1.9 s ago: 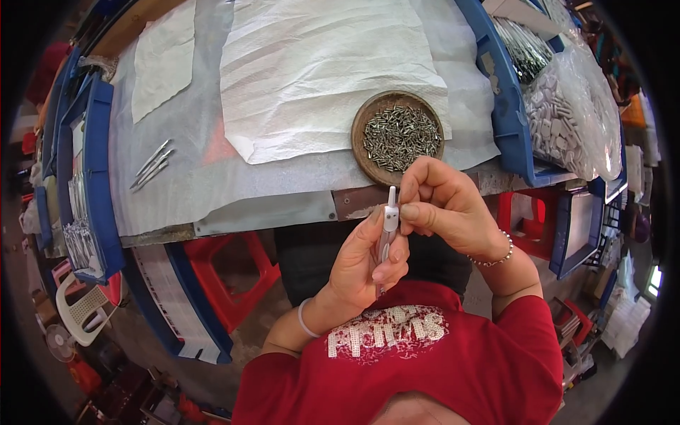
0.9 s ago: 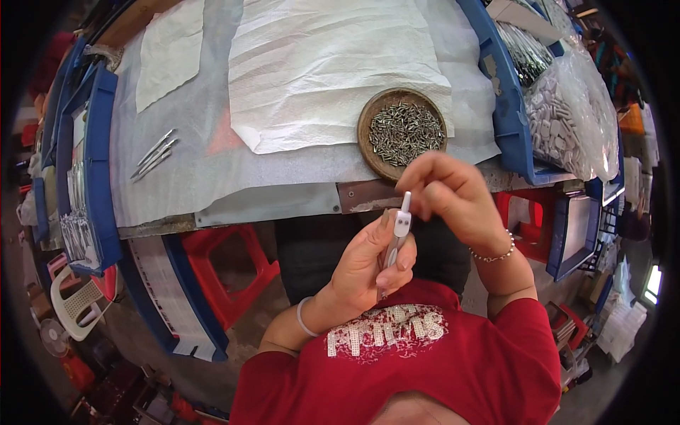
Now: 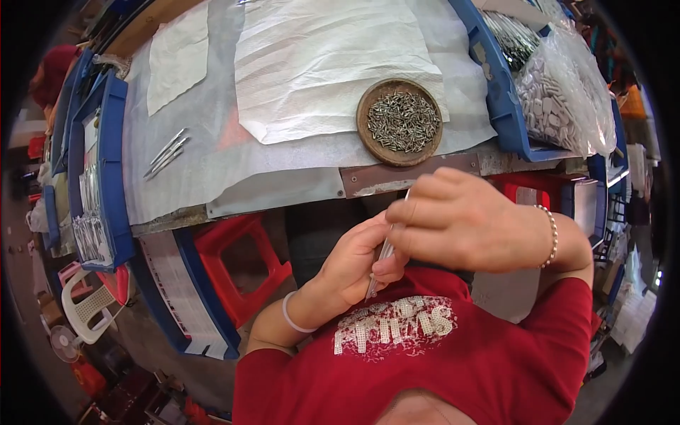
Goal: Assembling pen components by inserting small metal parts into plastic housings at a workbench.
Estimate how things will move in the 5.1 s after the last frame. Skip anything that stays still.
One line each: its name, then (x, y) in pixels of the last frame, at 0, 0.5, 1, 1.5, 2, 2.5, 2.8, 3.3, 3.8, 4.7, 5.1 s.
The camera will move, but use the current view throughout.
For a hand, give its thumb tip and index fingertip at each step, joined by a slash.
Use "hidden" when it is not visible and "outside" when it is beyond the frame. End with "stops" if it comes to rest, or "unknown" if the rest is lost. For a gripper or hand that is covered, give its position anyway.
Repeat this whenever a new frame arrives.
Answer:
metal drawing compass with white head: (387, 249) (327, 230) outside (260, 4) outside stops
slim pointed metal compass leg: (167, 147) (167, 147) (167, 147) (167, 147) (167, 147) (167, 147) (190, 161) (308, 229) (388, 233) (399, 257) (403, 250)
left hand: (393, 222)/(407, 216) (335, 180)/(378, 173) (303, 212)/(328, 185) (311, 224)/(338, 198) (239, 235)/(245, 210) (163, 145)/(163, 134) (183, 137)/(188, 130) (244, 248)/(221, 245) (246, 246)/(303, 189) (383, 271)/(387, 250) (397, 275)/(394, 268)
right hand: (418, 253)/(416, 239) (378, 223)/(377, 199) outside (282, 0)/outside outside (444, 265)/(437, 248) (426, 260)/(423, 246) (377, 264)/(362, 246) (419, 208)/(402, 213) (404, 258)/(396, 254) (403, 246)/(398, 245)

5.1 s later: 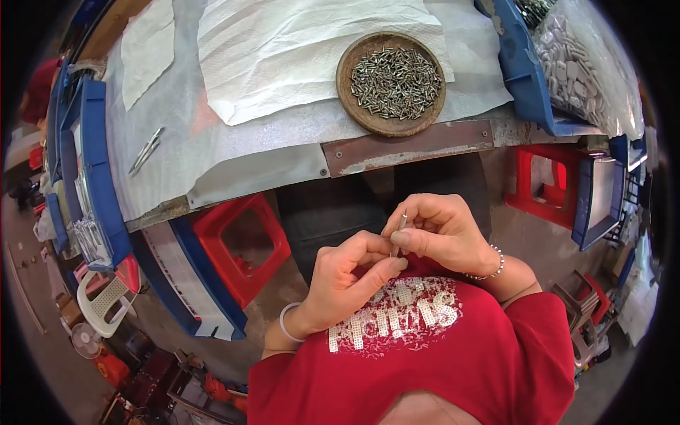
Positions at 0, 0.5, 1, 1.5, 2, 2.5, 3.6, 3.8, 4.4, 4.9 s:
slim pointed metal compass leg: (399, 236) (395, 243) (393, 238) (396, 235) (353, 238) (354, 247) (372, 251) (375, 251) (375, 239) (399, 228)
metal compass leg with clamp: hidden hidden hidden hidden hidden hidden hidden outside (431, 231) (409, 231)
left hand: (393, 264)/(390, 255) (395, 260)/(401, 249) (391, 248)/(402, 238) (379, 243)/(377, 234) (347, 248)/(351, 237) (346, 248)/(352, 240) unknown
right hand: (398, 234)/(393, 232) (391, 225)/(388, 228) (386, 213)/(387, 222) (425, 221)/(416, 202) outside outside outside unknown

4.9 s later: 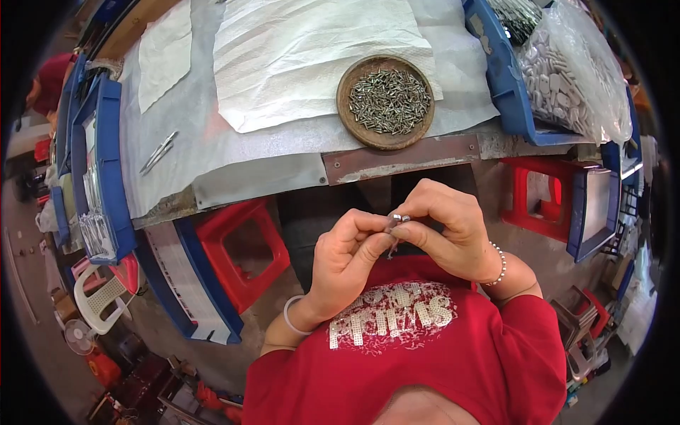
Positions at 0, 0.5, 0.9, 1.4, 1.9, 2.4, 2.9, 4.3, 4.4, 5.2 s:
slim pointed metal compass leg: (389, 229) (391, 228) (394, 244) (404, 248) (410, 230) (429, 241) (435, 241) (411, 247) (406, 250) (408, 252)
metal compass leg with clamp: (397, 232) (401, 223) (400, 245) (409, 249) (417, 229) (434, 242) (439, 241) (414, 249) stops
white plastic compass head: hidden hidden hidden hidden hidden hidden (610, 98) (445, 235) (444, 238) (424, 230)
left hand: (386, 236)/(388, 226) (393, 242)/(389, 236) (401, 219)/(401, 217) (412, 216)/(413, 220) (417, 193)/(431, 217) (436, 222)/(440, 242) (442, 221)/(448, 239) (433, 251)/(431, 236) (432, 250)/(432, 240) (404, 217)/(426, 239)
right hand: (400, 227)/(401, 216) (395, 230)/(401, 222) (396, 193)/(408, 203) (409, 189)/(419, 202) (434, 197)/(436, 211) (507, 240)/(503, 211) (612, 108)/(617, 92) (456, 250)/(452, 225) (455, 249)/(450, 221) (431, 147)/(421, 162)

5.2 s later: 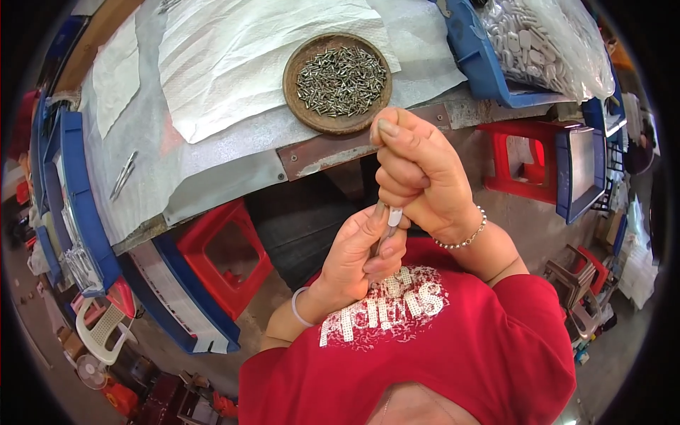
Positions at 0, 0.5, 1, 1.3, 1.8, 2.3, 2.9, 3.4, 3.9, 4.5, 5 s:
slim pointed metal compass leg: (382, 240) (375, 238) (356, 233) (347, 223) (323, 226) (317, 217) (311, 208) (324, 213) hidden hidden (351, 229)
metal compass leg with clamp: (387, 240) (380, 237) (360, 232) (352, 222) (326, 226) (321, 217) (315, 207) (328, 213) hidden hidden (354, 228)
white plastic compass head: (395, 216) (382, 210) (355, 208) (343, 194) (335, 175) (330, 169) (313, 169) (326, 172) (335, 188) (358, 188) (350, 184)
small metal screw: hidden hidden hidden hidden hidden hidden (340, 90) (327, 179) (333, 195) hidden hidden
left hand: (373, 203)/(401, 224) (362, 197)/(393, 218) (334, 192)/(367, 215) (326, 184)/(361, 202) (319, 183)/(349, 188) (329, 191)/(337, 173) (292, 172)/(329, 179) (301, 176)/(335, 174) (315, 200)/(344, 180) (346, 208)/(371, 184) (337, 204)/(363, 175)
right hand: (389, 125)/(380, 142) (356, 106)/(350, 127) (321, 98)/(315, 121) (292, 88)/(289, 113) (363, 56)/(356, 43) (342, 81)/(346, 74) (361, 84)/(350, 76) (338, 196)/(340, 183) (336, 207)/(334, 172) (353, 207)/(347, 193) (349, 197)/(343, 184)

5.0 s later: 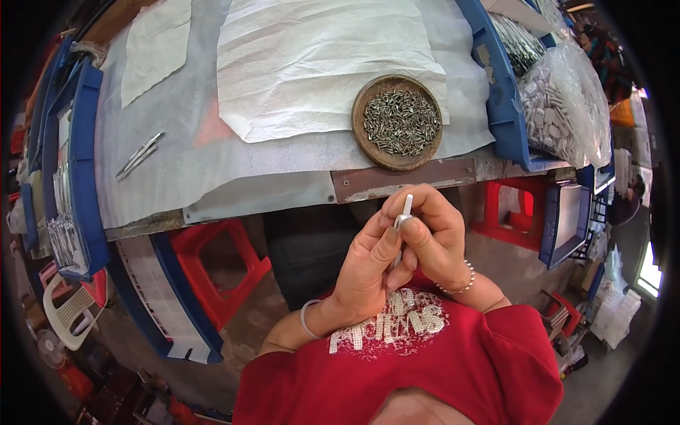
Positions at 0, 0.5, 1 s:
white plastic compass head: (404, 218) (406, 226) (403, 239)
left hand: (391, 234)/(411, 211) (396, 241)/(411, 228) (388, 241)/(413, 228)
right hand: (403, 229)/(396, 217) (403, 234)/(396, 224) (408, 243)/(394, 224)

